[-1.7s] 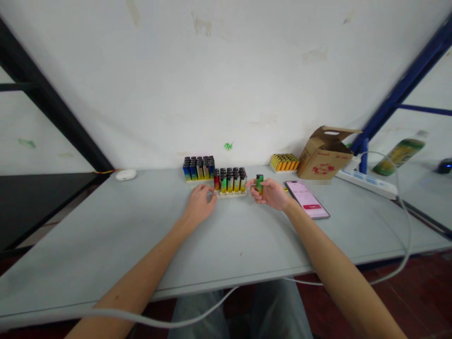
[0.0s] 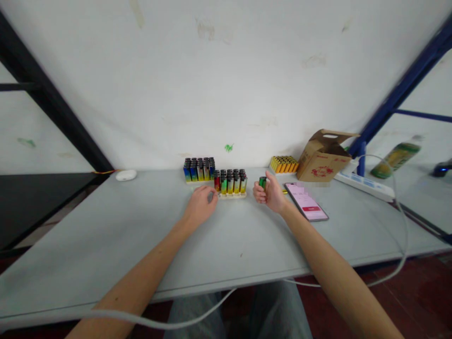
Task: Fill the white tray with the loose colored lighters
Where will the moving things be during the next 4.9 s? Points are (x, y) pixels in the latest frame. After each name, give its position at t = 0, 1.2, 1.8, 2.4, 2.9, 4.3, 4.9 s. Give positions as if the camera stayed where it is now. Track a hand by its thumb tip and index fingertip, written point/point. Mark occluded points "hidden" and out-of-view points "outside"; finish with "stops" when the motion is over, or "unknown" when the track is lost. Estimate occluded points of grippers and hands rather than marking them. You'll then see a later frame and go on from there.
green and yellow lighter: (263, 186) (244, 195) (240, 204) (239, 202) (239, 201) (238, 202) (246, 193)
left hand: (215, 194)/(217, 195) (228, 194)/(230, 192) (234, 197)/(233, 199) (234, 196)/(231, 208) (235, 194)/(232, 194) (236, 196)/(233, 203) (233, 190)/(230, 193)
right hand: (264, 170)/(263, 190) (240, 205)/(231, 201) (237, 214)/(227, 217) (237, 212)/(230, 215) (237, 209)/(235, 217) (236, 212)/(231, 213) (245, 203)/(245, 204)

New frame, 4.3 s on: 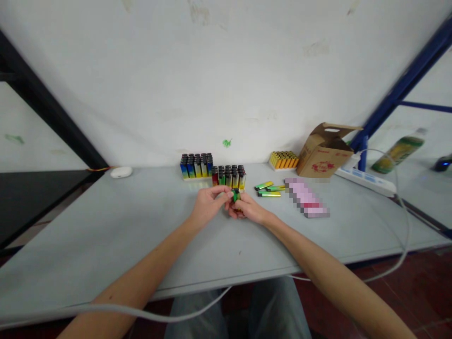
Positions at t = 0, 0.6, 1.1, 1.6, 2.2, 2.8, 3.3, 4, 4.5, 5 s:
green and yellow lighter: (237, 199) (244, 190) (257, 184) (255, 184) (253, 184) (250, 186) (250, 182) (241, 184) (234, 193) (206, 175)
left hand: (234, 193)/(231, 200) (231, 186)/(228, 189) (224, 182)/(223, 192) (223, 188)/(222, 195) (224, 187)/(223, 195) (222, 188)/(222, 195) (216, 183)/(213, 188) (226, 193)/(225, 186) (231, 195)/(229, 191) (201, 176)/(198, 172)
right hand: (234, 209)/(229, 210) (244, 200)/(243, 201) (260, 170)/(261, 194) (256, 172)/(256, 191) (253, 174)/(253, 190) (251, 174)/(250, 193) (251, 175)/(244, 181) (236, 189)/(239, 185) (231, 198)/(233, 197) (288, 171)/(295, 167)

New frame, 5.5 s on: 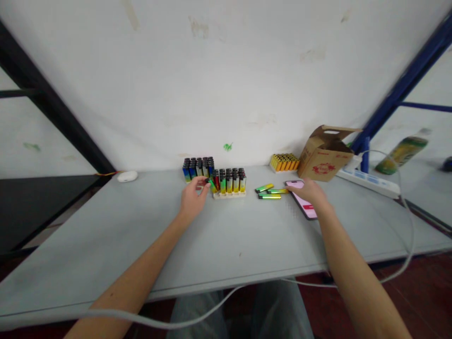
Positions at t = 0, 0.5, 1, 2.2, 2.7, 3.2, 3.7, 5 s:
green and yellow lighter: (270, 197) (270, 197) (270, 197) (270, 197) (269, 196) (271, 169) (263, 176) (256, 183)
left hand: (209, 184)/(207, 181) (212, 186)/(212, 181) (212, 186)/(212, 181) (213, 189)/(213, 183) (212, 188)/(212, 182) (210, 187)/(209, 179) (211, 190)/(211, 185) (216, 189)/(219, 191)
right hand: (287, 186)/(302, 182) (288, 190)/(305, 183) (288, 190)/(308, 185) (294, 177)/(298, 174) (264, 197)/(260, 196) (272, 159)/(264, 164) (262, 173)/(258, 172) (255, 173)/(252, 187)

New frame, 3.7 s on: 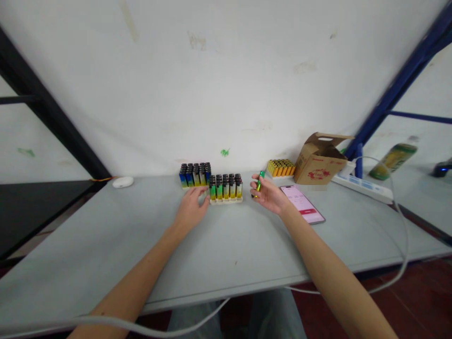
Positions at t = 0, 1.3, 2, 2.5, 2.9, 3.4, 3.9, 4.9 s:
green and yellow lighter: (260, 182) (253, 189) (256, 189) (258, 187) (256, 188) (255, 190) (252, 191) (251, 188)
left hand: (208, 196)/(208, 191) (213, 195)/(216, 198) (213, 196)/(217, 201) stops
right hand: (258, 179)/(255, 179) (252, 179)/(248, 194) (257, 179)/(259, 195) (259, 177)/(260, 193) (255, 179)/(257, 193) (254, 184)/(255, 195) (253, 181)/(252, 197) (252, 184)/(239, 183)

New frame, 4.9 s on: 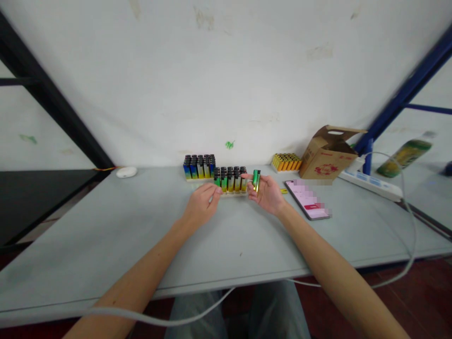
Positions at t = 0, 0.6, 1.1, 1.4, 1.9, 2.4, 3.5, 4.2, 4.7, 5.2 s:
green and yellow lighter: (256, 181) (251, 182) (247, 184) stops
green and yellow lighter: hidden hidden hidden hidden (259, 189) (265, 187) (270, 173) (251, 188) (254, 184) (263, 182)
left hand: (220, 190)/(222, 196) (219, 189)/(222, 196) (220, 190)/(222, 196) (220, 190)/(222, 197) (220, 190)/(222, 197) (220, 190)/(222, 197) (207, 182)/(210, 190) (211, 186)/(212, 194) (215, 190)/(215, 195) (213, 188)/(213, 191)
right hand: (257, 176)/(244, 176) (248, 187)/(247, 181) (246, 188)/(247, 181) (246, 187)/(246, 182) (247, 187)/(245, 175) (265, 188)/(260, 183) (263, 172)/(260, 171) (251, 185)/(237, 181) (259, 172)/(253, 188) (265, 170)/(266, 192)

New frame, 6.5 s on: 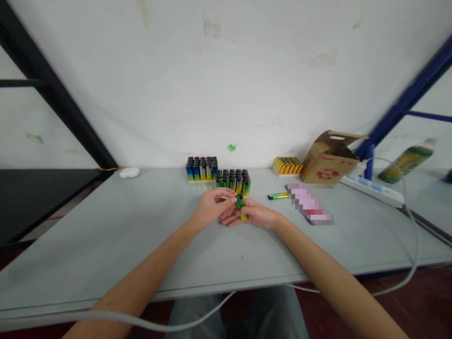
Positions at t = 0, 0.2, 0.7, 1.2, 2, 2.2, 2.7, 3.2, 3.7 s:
green and yellow lighter: (242, 206) (242, 207) (243, 203) (242, 206) (241, 208) (242, 207) (257, 190) (255, 192) (253, 192)
left hand: (235, 200)/(234, 202) (236, 200)/(235, 205) (236, 197)/(235, 196) (238, 200)/(235, 201) (238, 201)/(234, 209) (239, 199)/(236, 204) (213, 181)/(214, 187) (216, 184)/(217, 190) (216, 184)/(216, 191)
right hand: (238, 218)/(225, 216) (237, 219)/(226, 221) (239, 215)/(229, 216) (236, 217)/(230, 221) (238, 219)/(237, 221) (237, 217)/(236, 217) (260, 179)/(257, 197) (256, 182)/(259, 199) (252, 186)/(254, 198)

